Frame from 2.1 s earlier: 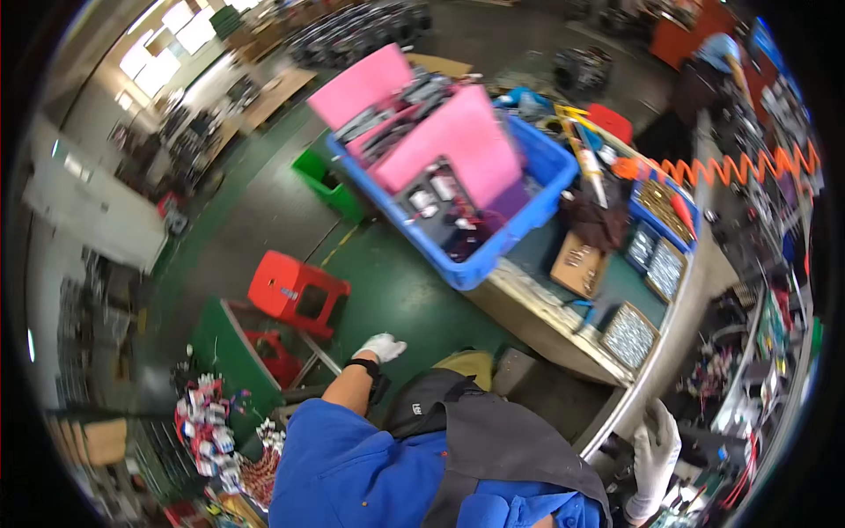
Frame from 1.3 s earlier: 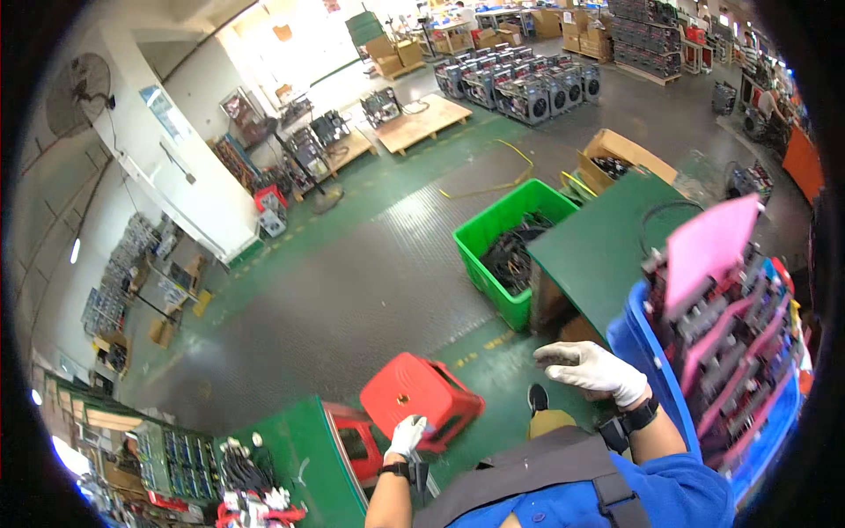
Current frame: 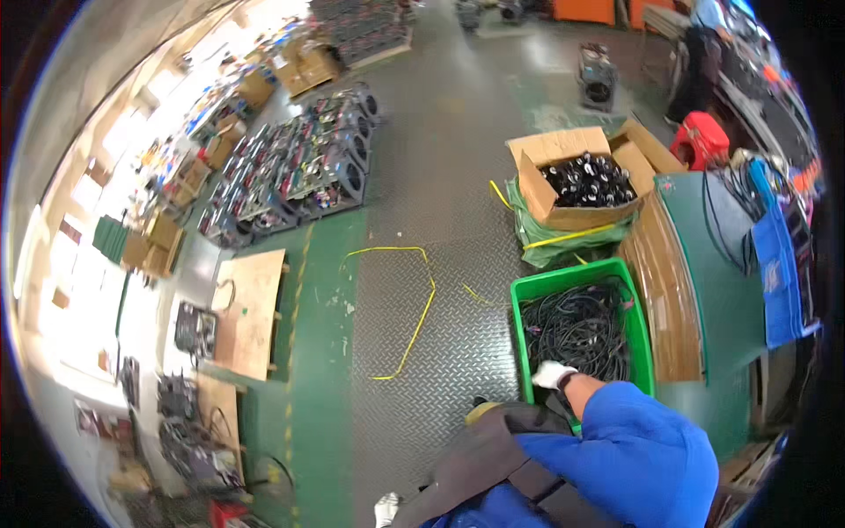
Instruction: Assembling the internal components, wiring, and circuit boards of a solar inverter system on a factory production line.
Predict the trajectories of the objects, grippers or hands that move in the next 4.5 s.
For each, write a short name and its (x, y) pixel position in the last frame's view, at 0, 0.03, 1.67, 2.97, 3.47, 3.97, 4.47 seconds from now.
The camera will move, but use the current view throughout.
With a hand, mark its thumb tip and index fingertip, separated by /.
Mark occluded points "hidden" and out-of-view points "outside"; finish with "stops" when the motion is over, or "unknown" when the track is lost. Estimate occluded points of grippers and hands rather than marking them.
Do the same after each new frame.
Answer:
left hand: (387, 488)/(379, 482) (379, 476)/(372, 472) (497, 80)/(493, 83) (685, 57)/(686, 61) (697, 76)/(698, 81) (701, 83)/(702, 88) (696, 66)/(697, 70)
right hand: (530, 380)/(539, 379) (515, 373)/(525, 373) (562, 125)/(563, 134) (711, 95)/(713, 98) (712, 111)/(712, 115) (688, 132)/(686, 133) (689, 136)/(689, 137)

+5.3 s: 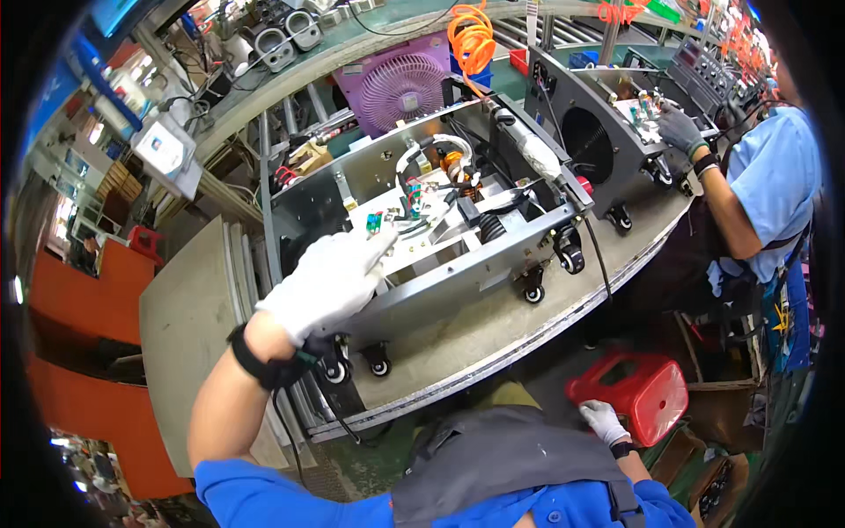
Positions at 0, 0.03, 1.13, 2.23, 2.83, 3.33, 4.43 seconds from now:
left hand: (376, 273)/(389, 244) (379, 258)/(392, 231) (415, 248)/(429, 221) (422, 233)/(417, 222) (385, 266)/(388, 243) (329, 309)/(298, 279) (326, 297)/(300, 286)
right hand: (583, 411)/(581, 408) (586, 411)/(584, 408) (583, 381)/(580, 383) (567, 384)/(569, 386) (581, 354)/(581, 358) (561, 298)/(568, 274) (564, 306)/(572, 282)

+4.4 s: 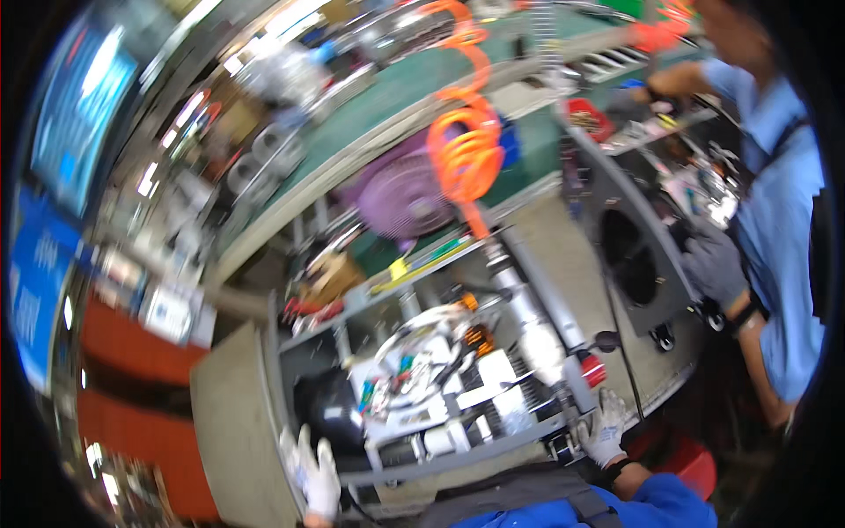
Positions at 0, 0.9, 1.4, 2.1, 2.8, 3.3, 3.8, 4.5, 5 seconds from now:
left hand: (326, 447)/(305, 432) (353, 463)/(352, 456) outside outside unknown
right hand: (582, 426)/(595, 399) outside outside outside unknown

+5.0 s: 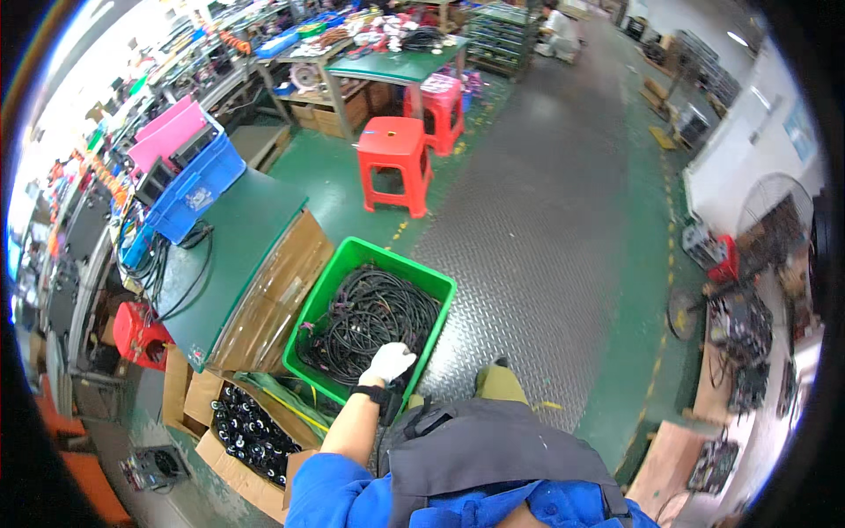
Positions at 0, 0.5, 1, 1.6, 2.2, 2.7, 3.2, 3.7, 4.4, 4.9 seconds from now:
left hand: (414, 354)/(401, 359) (393, 307)/(386, 317) (352, 228)/(350, 240) (275, 132)/(275, 142) (235, 100)/(236, 106) (182, 145)/(181, 149) (184, 121)/(182, 127) (189, 62)/(192, 62) (168, 89)/(164, 88) (171, 89)/(170, 87)
right hand: (566, 457)/(569, 455) (554, 210)/(556, 211) (490, 198)/(492, 200) (338, 118)/(341, 123) (291, 74)/(293, 76) (271, 48)/(274, 48) (295, 35)/(299, 36) (194, 52)/(194, 52) (190, 74)/(190, 75) (184, 77)/(185, 77)

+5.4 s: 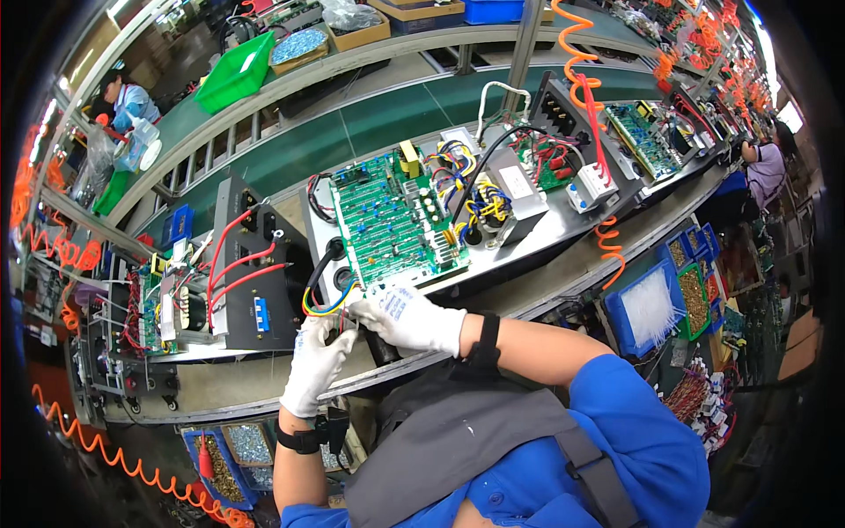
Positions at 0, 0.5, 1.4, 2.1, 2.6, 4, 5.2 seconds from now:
white cable tie: (343, 317) (353, 311) (355, 320) (356, 313) (350, 313) (366, 312) (363, 308)
yellow, blue and red wire bundle: (323, 309) (328, 306) (332, 315) (329, 316) (329, 309) (323, 311) (318, 265)
left hand: (353, 333)/(348, 336) (360, 322)/(349, 308) (344, 349)/(343, 324) (361, 330)/(355, 307) (351, 337)/(343, 316) (373, 329)/(370, 322) (402, 324)/(399, 322)
right hand: (369, 318)/(362, 313) (375, 317)/(369, 309) (374, 316)/(379, 311) (370, 320)/(371, 311) (361, 315)/(375, 304) (387, 325)/(377, 316) (357, 298)/(353, 295)

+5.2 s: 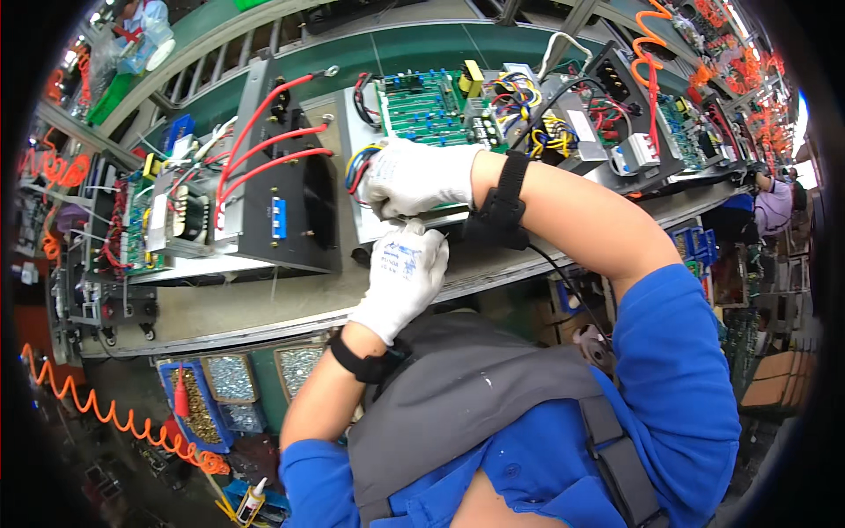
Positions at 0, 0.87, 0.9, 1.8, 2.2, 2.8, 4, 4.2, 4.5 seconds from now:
white cable tie: (403, 222) hidden hidden hidden (423, 258) stops
yellow, blue and red wire bundle: (358, 168) hidden hidden (380, 185) stops
small bunch of white cable ties: hidden hidden hidden (507, 343) (482, 355) (559, 210) (554, 199) stops
left hand: (440, 247)/(435, 245) (470, 298)/(464, 287) (483, 299)/(477, 288) (528, 373)/(519, 321) (489, 368)/(488, 369) (555, 211)/(549, 202) (561, 212)/(557, 211) (560, 212)/(557, 211) (565, 214)/(565, 212)
right hand: (392, 212)/(387, 208) (652, 275)/(651, 275) (652, 271)/(652, 272) (510, 355)/(502, 348) (502, 347)/(495, 345) (573, 212)/(582, 190) (588, 214)/(586, 207) stops

